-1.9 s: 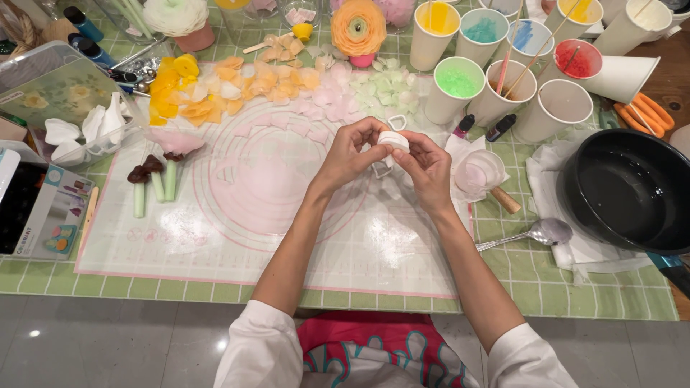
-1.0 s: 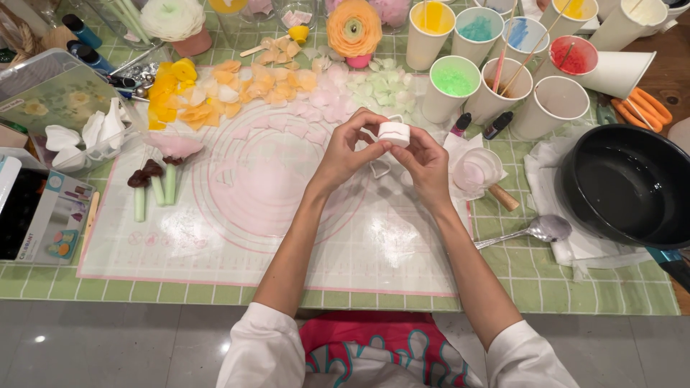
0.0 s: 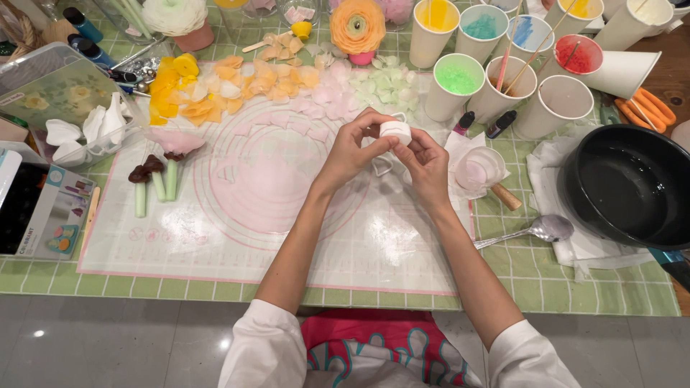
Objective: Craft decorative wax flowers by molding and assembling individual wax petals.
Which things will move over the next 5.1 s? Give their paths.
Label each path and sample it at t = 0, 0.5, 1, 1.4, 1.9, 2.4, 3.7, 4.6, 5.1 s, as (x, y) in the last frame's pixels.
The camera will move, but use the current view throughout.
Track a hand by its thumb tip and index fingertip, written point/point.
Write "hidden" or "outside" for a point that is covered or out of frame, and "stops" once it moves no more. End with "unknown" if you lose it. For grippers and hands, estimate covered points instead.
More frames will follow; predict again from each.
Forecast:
white silicone petal mold, top half: (396, 129) (398, 130) (402, 126) (397, 129) (397, 132) (399, 133) (396, 212) stops
white silicone petal mold, bottom half: (395, 138) (397, 140) (400, 137) (396, 140) (403, 138) (404, 140) (418, 129) (410, 138) (406, 140)
thin pale pink wax petal: hidden hidden hidden hidden hidden hidden (418, 128) (408, 137) (403, 138)
left hand: (394, 141)/(399, 125) (389, 134)/(395, 120) (397, 139)/(393, 109) (395, 136)/(384, 108) (391, 136)/(383, 115) (403, 141)/(398, 123) (394, 198)/(393, 185) (399, 139)/(407, 124) (396, 139)/(400, 129)
right hand: (398, 144)/(398, 126) (404, 140)/(399, 124) (408, 136)/(402, 125) (403, 139)/(398, 126) (412, 137)/(409, 112) (416, 136)/(405, 119) (440, 131)/(416, 115) (424, 137)/(406, 129) (419, 139)/(399, 125)

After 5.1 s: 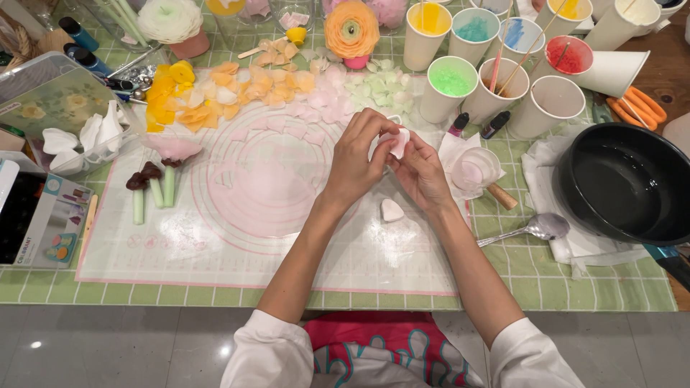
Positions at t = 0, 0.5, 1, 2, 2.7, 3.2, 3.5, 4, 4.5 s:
thin pale pink wax petal: (397, 140) (397, 139) (389, 138) (378, 137) (388, 137) (388, 136) (384, 135) (343, 112) hidden
left hand: (390, 141)/(393, 132) (391, 139)/(391, 136) (381, 132)/(380, 128) (377, 130)/(379, 113) (383, 131)/(378, 138) (383, 133)/(375, 141) (379, 126)/(372, 138) (339, 109)/(339, 114) (343, 137)/(332, 128)
right hand: (412, 141)/(393, 127) (410, 141)/(390, 127) (420, 134)/(397, 129) (385, 154)/(387, 145) (392, 145)/(399, 139) (392, 145)/(397, 137) (393, 144)/(398, 138) (396, 143)/(402, 127) (418, 133)/(405, 120)

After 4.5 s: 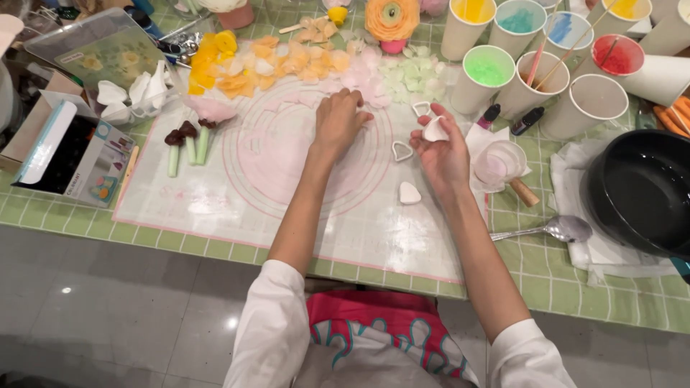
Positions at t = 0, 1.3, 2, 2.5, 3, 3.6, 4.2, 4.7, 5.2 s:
white silicone petal mold, bottom half: (434, 130) (425, 135) (439, 158) stops
white petal-shaped cutter: (402, 151) (278, 142) stops
left hand: (370, 118)/(360, 109) (284, 153)/(274, 131) (292, 159)/(280, 142) (293, 160)/(279, 142) (294, 157)/(280, 140) (287, 156)/(281, 135) stops
right hand: (446, 120)/(434, 106) (436, 117)/(419, 122) (295, 148)/(294, 139) (291, 148)/(293, 143) (292, 147)/(294, 142) (321, 143)/(322, 124) (380, 145)/(383, 130) (384, 142)/(386, 136) (383, 141)/(387, 137)

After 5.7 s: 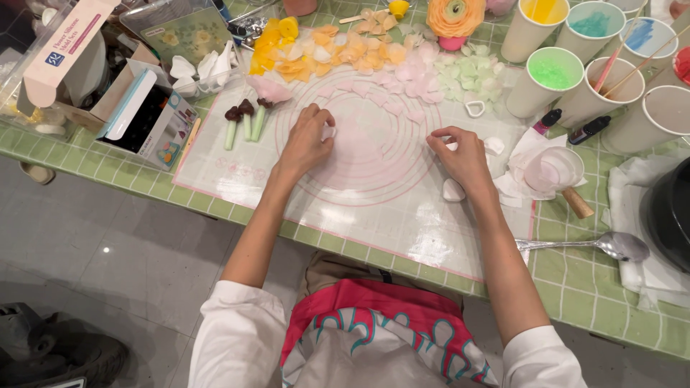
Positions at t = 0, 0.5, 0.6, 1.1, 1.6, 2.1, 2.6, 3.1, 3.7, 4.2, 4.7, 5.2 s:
white silicone petal mold, bottom half: (488, 161) (488, 161) (488, 161) (488, 161) (488, 161) (488, 161) (488, 161) (488, 161) hidden hidden (478, 155) (481, 140)
white petal-shaped cutter: (329, 133) (324, 135) (326, 135) (363, 111) (408, 82) (459, 129) (454, 133) (451, 135) (435, 116) (447, 153) (456, 153) (456, 153)
thin pale pink wax petal: hidden hidden hidden hidden (407, 83) (458, 131) (455, 136) (457, 134) (477, 122) (474, 125) (460, 128) (465, 132)
left hand: (327, 140)/(330, 126) (324, 140)/(324, 128) (326, 142)/(326, 132) (327, 146)/(327, 137) (417, 96)/(416, 93) (457, 137)/(468, 126) (458, 140)/(473, 132) (457, 127)/(457, 125) (443, 112)/(449, 105) (443, 158)/(471, 145) (450, 122)/(453, 121) (458, 126)/(459, 128)
right hand: (430, 139)/(435, 136) (430, 140)/(435, 136) (431, 140)/(434, 136) (431, 142)/(433, 138) (430, 148)/(430, 141) (458, 145)/(463, 121) (458, 147)/(464, 128) (465, 137)/(462, 128) (483, 131)/(475, 133) (484, 132)/(472, 134) (488, 134)/(470, 126) (500, 131)/(481, 122)

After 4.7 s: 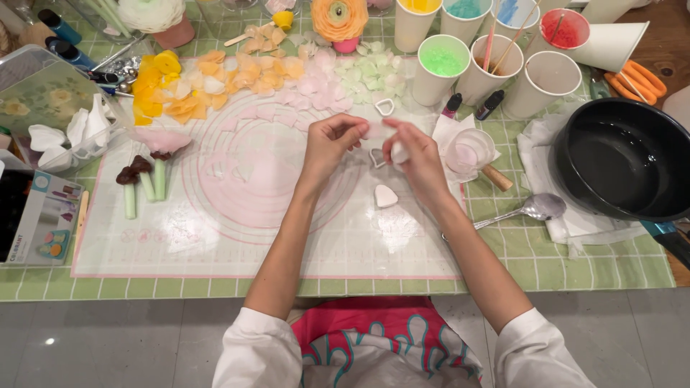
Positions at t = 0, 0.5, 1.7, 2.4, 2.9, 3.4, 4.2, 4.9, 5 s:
white silicone petal mold, top half: (385, 196) (385, 196) (385, 196) (385, 196) (385, 196) (385, 196) (387, 194) (376, 137) (378, 137)
white silicone petal mold, bottom half: (399, 153) (398, 137) (383, 139) (382, 137) (382, 136) (381, 138) (415, 120) (394, 134) (394, 134)
thin pale pink wax petal: (375, 130) (380, 136) (381, 139) (381, 139) (382, 138) (381, 139) (416, 121) (393, 135) hidden
left hand: (364, 127)/(367, 125) (372, 131)/(373, 132) (377, 135)/(375, 131) (376, 138)/(374, 134) (377, 139)/(377, 121) (379, 141)/(380, 127) (380, 204)/(392, 183) (381, 143)/(373, 129) (380, 144)/(375, 130)
right hand: (402, 131)/(384, 126) (413, 125)/(393, 119) (397, 134)/(381, 126) (392, 136)/(379, 125) (391, 138)/(383, 124) (392, 137)/(383, 126) (434, 113)/(421, 105) (409, 128)/(390, 119) (409, 128)/(389, 119)

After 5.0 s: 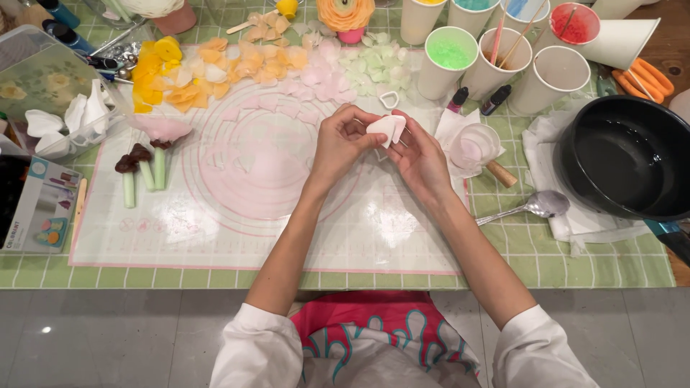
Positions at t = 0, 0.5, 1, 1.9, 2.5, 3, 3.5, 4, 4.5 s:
white silicone petal mold, top half: (382, 130) (385, 130) (386, 125) (396, 115) (390, 122) (389, 125) (387, 118) (379, 122) (373, 127)
white silicone petal mold, bottom half: (398, 128) (392, 133) (390, 132) (396, 123) (390, 129) (390, 132) (387, 127) (379, 130) (375, 133)
left hand: (384, 138)/(379, 123) (388, 134)/(384, 121) (389, 130)/(385, 119) (387, 128)/(389, 112) (386, 135)/(386, 119) (388, 134)/(387, 125) (384, 129)/(384, 113) (384, 138)/(387, 117) (384, 132)/(384, 123)
right hand: (414, 122)/(393, 112) (410, 124)/(389, 114) (402, 126)/(389, 111) (401, 127)/(401, 102) (393, 134)/(394, 115) (394, 133)/(392, 120) (390, 134)/(393, 109) (382, 145)/(385, 120) (383, 144)/(380, 133)

